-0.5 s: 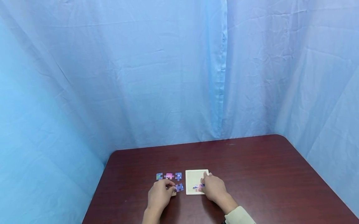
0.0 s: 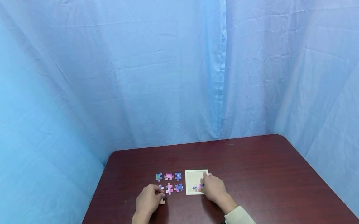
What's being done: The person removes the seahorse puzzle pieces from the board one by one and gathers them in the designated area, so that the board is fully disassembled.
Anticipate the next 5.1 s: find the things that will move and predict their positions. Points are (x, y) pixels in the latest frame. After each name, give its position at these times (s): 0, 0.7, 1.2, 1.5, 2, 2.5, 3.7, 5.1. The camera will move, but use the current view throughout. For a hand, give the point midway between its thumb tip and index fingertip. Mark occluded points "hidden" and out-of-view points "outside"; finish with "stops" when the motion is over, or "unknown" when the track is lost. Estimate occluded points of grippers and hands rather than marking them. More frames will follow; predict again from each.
pink edge puzzle piece: (199, 188) (199, 188) (199, 188) (199, 188) (199, 188) (199, 188) (198, 188) (172, 201)
left hand: (167, 193) (162, 195) (171, 191) (184, 192) (195, 188) (198, 191) (197, 188) (171, 199)
right hand: (202, 185) (202, 184) (202, 184) (202, 184) (205, 182) (205, 183) (204, 181) (206, 179)

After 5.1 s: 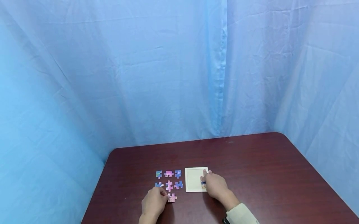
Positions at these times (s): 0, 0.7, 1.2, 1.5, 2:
left hand: (170, 196) (174, 192) (194, 190) (201, 187) (208, 186)
right hand: (206, 176) (205, 181) (207, 182) (207, 181) (208, 184)

